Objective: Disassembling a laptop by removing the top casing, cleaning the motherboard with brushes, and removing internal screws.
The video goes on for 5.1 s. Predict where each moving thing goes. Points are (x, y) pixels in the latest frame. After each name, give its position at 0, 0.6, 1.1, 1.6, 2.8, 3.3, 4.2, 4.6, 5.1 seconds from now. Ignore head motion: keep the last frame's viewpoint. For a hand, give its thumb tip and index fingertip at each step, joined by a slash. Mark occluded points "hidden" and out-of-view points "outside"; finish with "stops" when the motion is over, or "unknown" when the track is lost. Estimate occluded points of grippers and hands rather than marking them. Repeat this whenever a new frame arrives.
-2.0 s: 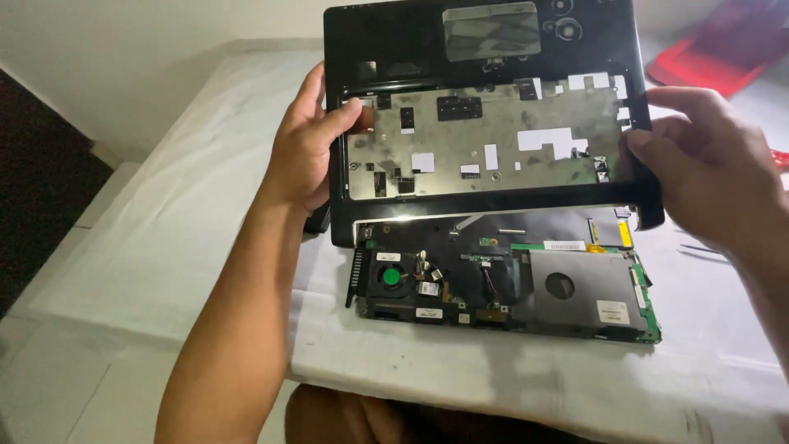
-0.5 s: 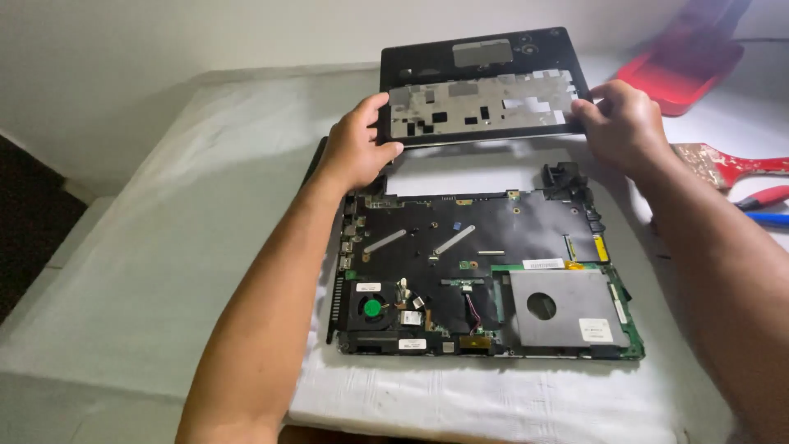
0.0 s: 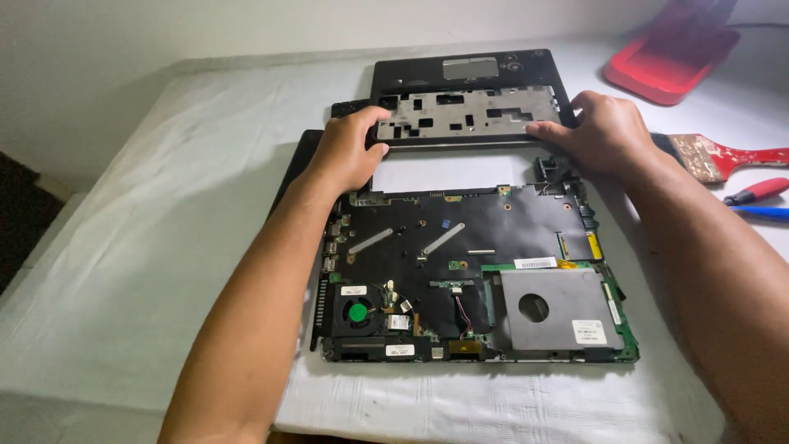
left hand: (384, 146)/(388, 116) (383, 153)/(387, 126) (397, 176)/(404, 166) (442, 230)/(436, 240) (321, 159)/(327, 168) (392, 154)/(391, 162) (439, 217)/(440, 199) (401, 216)/(403, 211) (417, 228)/(413, 230)
right hand: (527, 126)/(575, 129) (534, 123)/(577, 128) (547, 113)/(569, 117) (523, 205)/(518, 183) (514, 215)/(508, 194) (511, 208)/(514, 171) (621, 172)/(609, 186) (598, 198)/(597, 210) (587, 193)/(587, 177)

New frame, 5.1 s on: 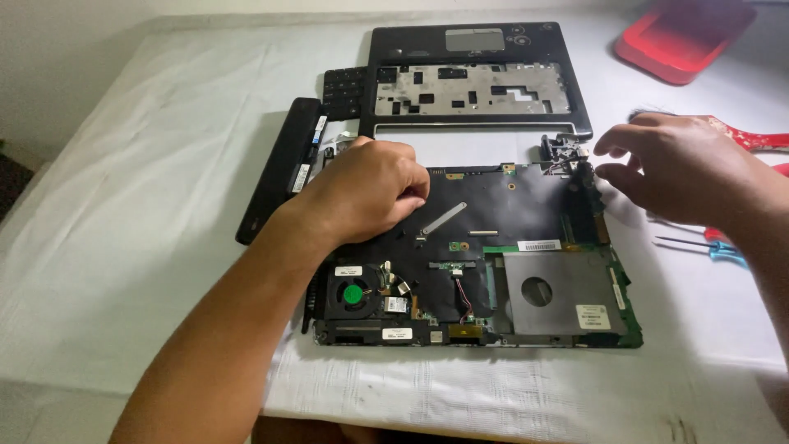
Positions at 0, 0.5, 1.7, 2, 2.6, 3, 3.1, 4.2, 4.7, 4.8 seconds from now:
red-handled paintbrush: (732, 134) (732, 134) (732, 134) (732, 134) (720, 143) (709, 103) (696, 85) (604, 82) (601, 85) (618, 79)
left hand: (421, 203)/(417, 205) (476, 197)/(475, 174) (514, 218)/(499, 235) (501, 228)/(486, 238) (471, 229)/(459, 232) (471, 224)/(454, 233) (469, 225)/(455, 231) (468, 223)/(464, 230) stops
right hand: (601, 171)/(600, 154) (539, 181)/(539, 159) (506, 214)/(515, 214) (568, 165)/(562, 155) (761, 153)/(731, 127) (755, 106)/(755, 91) (744, 98)/(742, 72) (626, 54)/(620, 60) (614, 53)/(632, 38) (644, 46)/(664, 28)

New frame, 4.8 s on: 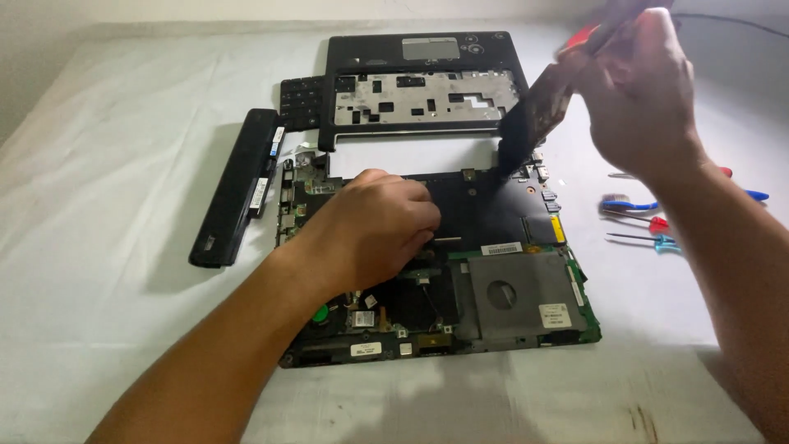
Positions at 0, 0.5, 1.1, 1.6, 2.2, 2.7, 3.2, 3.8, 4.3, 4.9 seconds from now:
red-handled paintbrush: (558, 86) (587, 87) (584, 72) (583, 103) (604, 157) (608, 247) (493, 255) (505, 278) (531, 274) (475, 310)
right hand: (579, 55)/(595, 39) (606, 58)/(627, 47) (570, 69)/(608, 49) (582, 74)/(610, 45) (589, 154)/(596, 97) (589, 272)/(580, 242) (503, 300)/(493, 270) (502, 307)/(473, 290) (515, 309)/(498, 296) (457, 329)/(441, 312)

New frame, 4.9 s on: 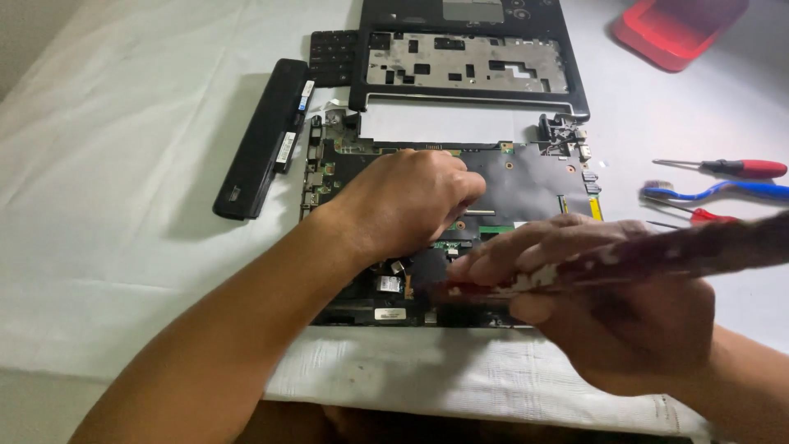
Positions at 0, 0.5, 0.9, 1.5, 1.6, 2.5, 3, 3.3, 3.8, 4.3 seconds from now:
red-handled paintbrush: (542, 277) (470, 269) (467, 240) (271, 276) (252, 285) (310, 163) (312, 124) (341, 135) (333, 169) (342, 105)
left hand: (460, 195)/(447, 212) (444, 191)/(438, 212) (436, 205)/(445, 216) (339, 165)/(343, 161) (341, 167)/(343, 169) (328, 171)/(337, 168) (302, 136)/(304, 144) (304, 135)/(307, 146) (311, 143)/(314, 149) (306, 154)/(309, 160)
right hand: (512, 298)/(493, 280) (454, 304)/(444, 273) (445, 289)/(440, 260) (265, 327)/(254, 236) (229, 328)/(236, 267) (297, 185)/(310, 156) (290, 126)/(319, 96) (328, 106)/(345, 75) (321, 148)/(324, 126) (333, 83)/(353, 64)

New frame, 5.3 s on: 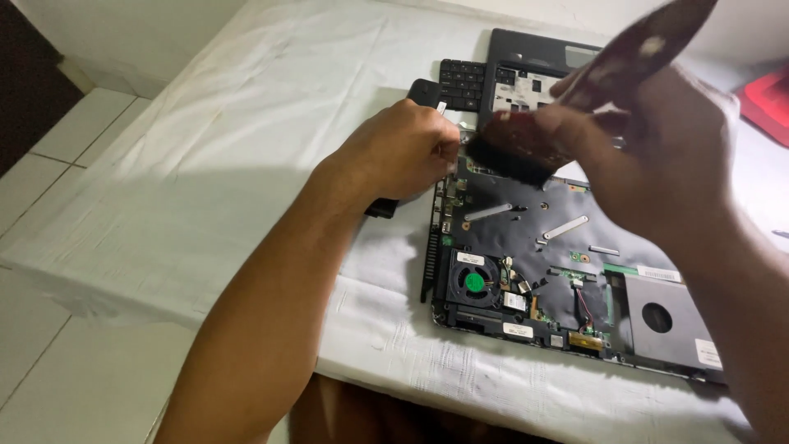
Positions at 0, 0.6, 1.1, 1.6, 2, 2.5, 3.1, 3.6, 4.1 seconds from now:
red-handled paintbrush: (549, 127) (634, 123) (713, 173) outside (754, 323) (762, 286) outside outside outside
left hand: (434, 159)/(437, 178) (491, 200)/(490, 208) (544, 215)/(536, 219) (552, 254)/(569, 250) (565, 240)/(564, 243) (543, 244)/(531, 249) (542, 252)/(547, 248) (554, 255)/(558, 251) (548, 255)/(556, 250)
right hand: (546, 110)/(564, 98) (618, 108)/(630, 102) (697, 169)/(700, 153) (725, 290)/(714, 286) (693, 338)/(712, 305) (696, 289)/(691, 287) outside outside outside

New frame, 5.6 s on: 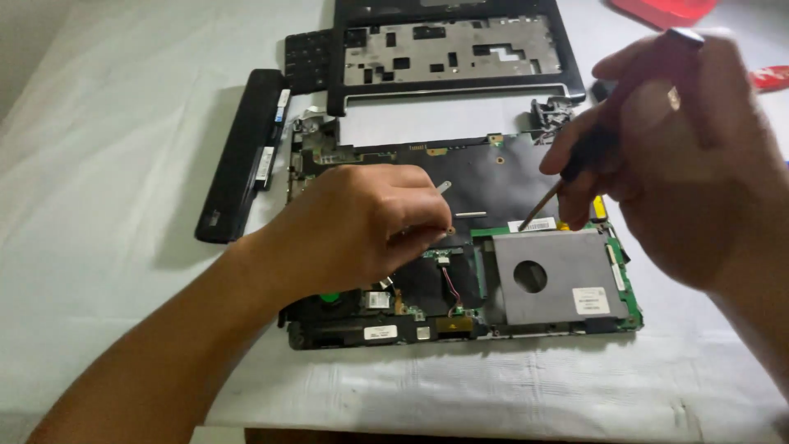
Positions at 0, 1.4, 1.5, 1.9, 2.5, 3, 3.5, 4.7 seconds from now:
screwdriver with red and black handle: (600, 138) (539, 239) (538, 239) (532, 243) (498, 197) (563, 182) (544, 183) (544, 170)
left hand: (440, 235)/(439, 234) (352, 103)/(381, 120) (353, 104)/(377, 122) (361, 113)/(379, 129) (384, 273)/(384, 279) (394, 300)/(394, 300) (401, 282)/(389, 290) (389, 124)/(385, 126)
right hand: (633, 124)/(609, 87) (520, 230)/(521, 207) (519, 226)/(523, 209) (516, 229)/(522, 208) (488, 171)/(491, 172) (507, 179)/(516, 167) (487, 201)/(500, 174) (493, 182)/(504, 167)

